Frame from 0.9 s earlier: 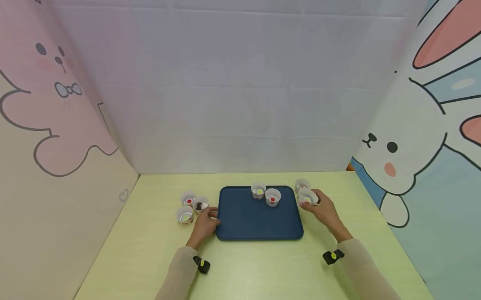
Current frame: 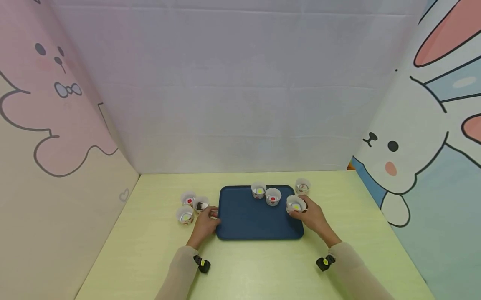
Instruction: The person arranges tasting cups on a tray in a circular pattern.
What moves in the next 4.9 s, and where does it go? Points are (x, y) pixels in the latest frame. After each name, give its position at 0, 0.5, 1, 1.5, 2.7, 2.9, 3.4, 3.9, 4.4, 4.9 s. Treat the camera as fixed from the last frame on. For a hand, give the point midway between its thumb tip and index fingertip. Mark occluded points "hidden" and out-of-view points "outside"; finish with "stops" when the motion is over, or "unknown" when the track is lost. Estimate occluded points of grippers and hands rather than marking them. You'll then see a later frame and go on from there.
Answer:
white tasting cup with yellow piece: (295, 205) (290, 205) (287, 207) (283, 209) stops
right hand: (293, 206) (288, 207) (284, 209) (280, 210) (279, 207) (280, 206) (281, 200) (286, 192) (295, 185) (303, 178)

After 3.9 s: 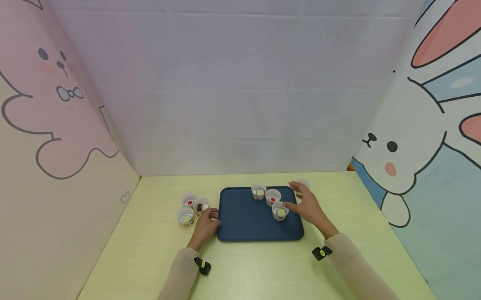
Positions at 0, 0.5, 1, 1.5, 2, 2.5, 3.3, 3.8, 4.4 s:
right hand: (286, 193) (294, 186) (303, 179) (308, 172) (307, 170) (306, 175) (302, 184) stops

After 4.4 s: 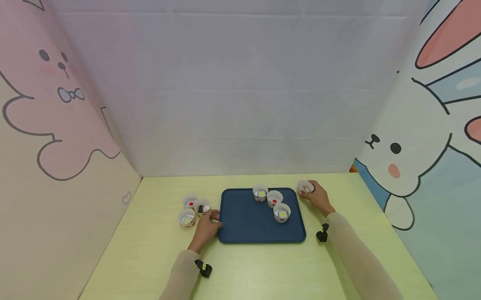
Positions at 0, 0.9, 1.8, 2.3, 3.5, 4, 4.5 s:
white tasting cup with pinkish piece: (305, 188) (311, 185) (307, 186) (303, 190) (284, 213) (278, 221) (277, 226)
right hand: (303, 188) (309, 183) (305, 186) (300, 190) (279, 214) (275, 221) (273, 226)

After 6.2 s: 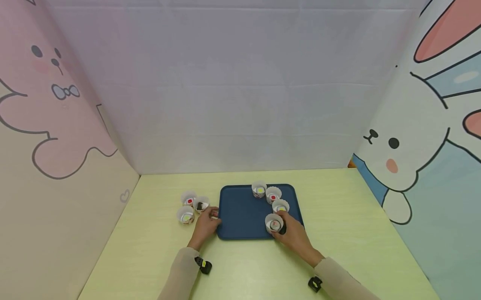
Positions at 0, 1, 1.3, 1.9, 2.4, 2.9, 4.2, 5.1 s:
left hand: (219, 215) (219, 215) (218, 215) (218, 215) (218, 215) (218, 215) (215, 215) (189, 208)
right hand: (273, 224) (278, 223) (283, 218) (296, 207) (299, 207) (301, 211) stops

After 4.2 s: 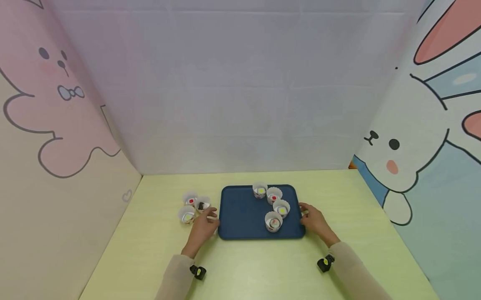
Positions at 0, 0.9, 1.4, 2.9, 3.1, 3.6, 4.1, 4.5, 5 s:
white tasting cup with pale yellow piece: (187, 215) (187, 215) (187, 215) (186, 216) (186, 216) (183, 216) (180, 212) (187, 206) (206, 202)
left hand: (216, 215) (191, 207) (179, 210) (188, 215) (187, 216) (185, 216) (183, 211) (190, 205) (208, 201)

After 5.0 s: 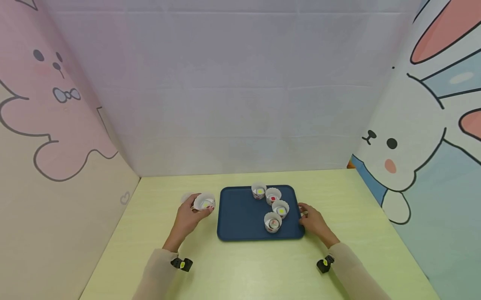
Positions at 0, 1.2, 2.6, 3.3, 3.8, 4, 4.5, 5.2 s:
white tasting cup with pale yellow piece: (204, 203) (234, 209) (250, 219) (254, 221) stops
left hand: (207, 203) (235, 210) (252, 219) (255, 222) (253, 220) (251, 217) (244, 211) (222, 200)

